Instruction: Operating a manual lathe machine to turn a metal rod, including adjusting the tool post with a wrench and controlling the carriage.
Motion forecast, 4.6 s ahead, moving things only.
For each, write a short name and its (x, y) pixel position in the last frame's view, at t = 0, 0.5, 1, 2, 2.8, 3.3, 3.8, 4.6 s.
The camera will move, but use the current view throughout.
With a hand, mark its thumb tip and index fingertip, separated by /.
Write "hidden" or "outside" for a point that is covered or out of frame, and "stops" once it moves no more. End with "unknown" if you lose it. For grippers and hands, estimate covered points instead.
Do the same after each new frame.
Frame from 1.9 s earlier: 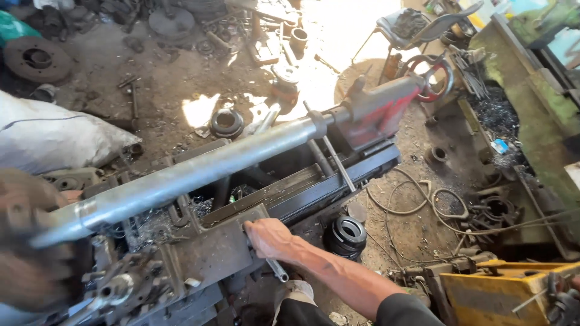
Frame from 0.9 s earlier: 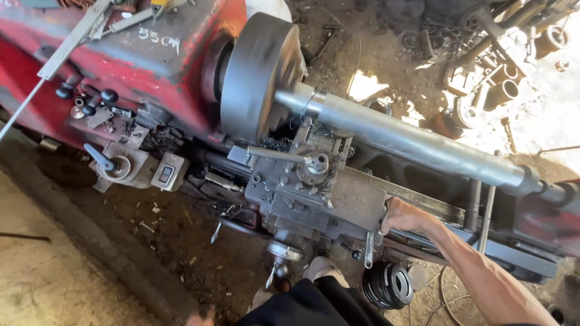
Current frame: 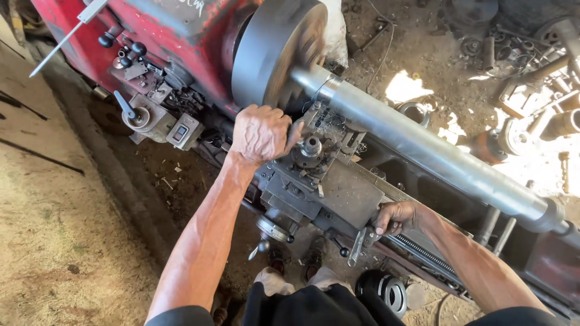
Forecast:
right hand: (379, 234)/(390, 226) (367, 239)/(384, 220) (372, 227)/(382, 220) (370, 239)/(378, 239) (382, 231)/(390, 224) (369, 239)/(381, 217) (375, 231)/(378, 227) (377, 241)/(382, 241)

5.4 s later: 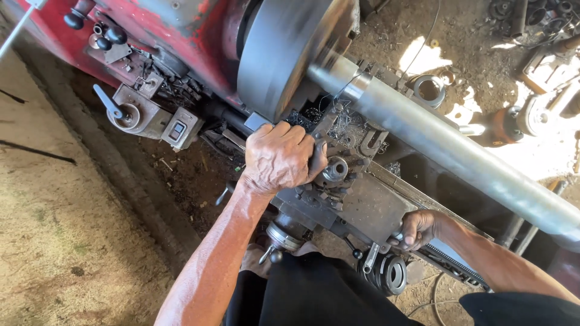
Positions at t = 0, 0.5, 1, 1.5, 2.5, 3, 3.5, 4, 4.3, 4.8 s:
compound slide feed knob: (399, 234) (400, 229) (402, 224) (401, 222) (398, 231) (398, 228) (397, 227) (398, 225) (397, 224) (395, 231)
carriage tool post with clamp handle: (334, 169) (335, 165) (337, 166) (351, 170) (338, 170) (338, 171) (338, 166) (334, 166) stops
left hand: (321, 142)/(302, 153) (315, 145)/(288, 152) (320, 131)/(298, 154) (336, 137)/(311, 159) (323, 142)/(302, 153) (325, 139)/(300, 158) (323, 139)/(303, 150) (321, 139)/(301, 151) stops
right hand: (412, 243)/(400, 242) (387, 240)/(397, 231) (401, 240)/(404, 234) (397, 245)/(407, 245) (400, 245)/(412, 236) (390, 247)/(405, 215) (391, 239)/(396, 229) (394, 229)/(401, 235) (388, 244)/(398, 244) (395, 248)/(403, 242)

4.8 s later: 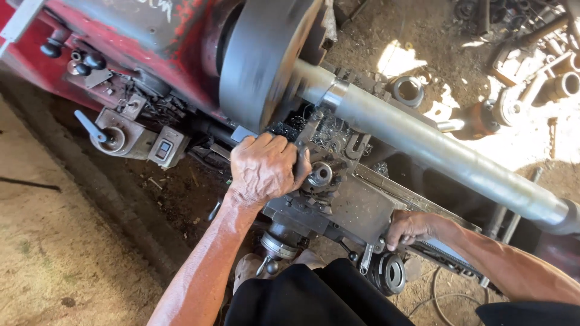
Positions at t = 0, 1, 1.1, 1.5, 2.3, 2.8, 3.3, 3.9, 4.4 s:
right hand: (390, 249)/(398, 243) (388, 235)/(393, 220) (383, 241)/(390, 224) (388, 239)/(390, 235) (385, 248)/(393, 244) (393, 250)/(401, 240) (379, 251)/(390, 224) (387, 242)/(387, 234) (379, 244)/(387, 239)

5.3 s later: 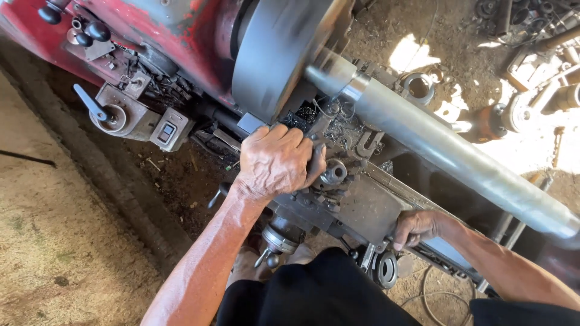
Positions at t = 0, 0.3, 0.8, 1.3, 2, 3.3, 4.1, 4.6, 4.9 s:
right hand: (397, 250)/(407, 242) (374, 251)/(394, 231) (391, 242)/(393, 230) (385, 249)/(391, 243) (394, 250)/(398, 245) (389, 242)/(393, 240) (390, 252)/(393, 244) (388, 255)/(401, 245) (401, 252)/(406, 240)

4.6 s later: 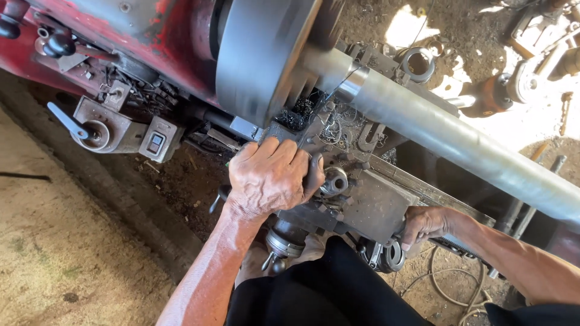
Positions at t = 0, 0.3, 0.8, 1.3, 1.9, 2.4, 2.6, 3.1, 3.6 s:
compound slide feed knob: (404, 227) (404, 227) (404, 228) (408, 230) (405, 227) (404, 223) (404, 223) (419, 234) (419, 234)
carriage tool post with clamp handle: (333, 182) (334, 182) (332, 180) (332, 180) (334, 180) (335, 177) (335, 177) (368, 209) (368, 209)
black and red carriage handwheel: hidden hidden hidden (256, 209) (256, 209) (256, 209) (256, 209) (256, 209) (250, 198)
left hand: (317, 158)/(295, 171) (317, 156)/(294, 170) (323, 157)/(300, 169) (326, 161)/(301, 170) (328, 160)/(304, 171) (330, 157)/(303, 169) (329, 158)/(303, 171) (210, 189)/(202, 173) (209, 197)/(218, 189)
right hand: (399, 254)/(412, 242) (412, 246)/(417, 234) (414, 241)/(402, 238) (415, 236)/(397, 240) (392, 232)/(399, 232) (392, 235)/(398, 236) (391, 240)/(396, 238) (333, 282)/(337, 276) (238, 263)/(237, 261)

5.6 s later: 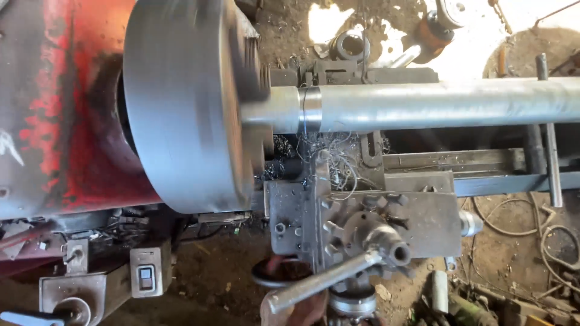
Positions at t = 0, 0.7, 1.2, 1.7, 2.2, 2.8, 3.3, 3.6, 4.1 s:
steel wrench: (450, 263) (450, 263) (450, 263) (450, 263) (467, 252) (481, 243) outside (453, 167) outside
black and red carriage handwheel: (281, 273) (292, 271) (297, 263) stops
blue switch lever: (32, 320) (32, 320) outside (35, 312) (39, 322) outside stops
left hand: (272, 274)/(264, 258) (277, 287)/(275, 293) (27, 298)/outside (74, 299)/(48, 315) outside outside outside outside outside

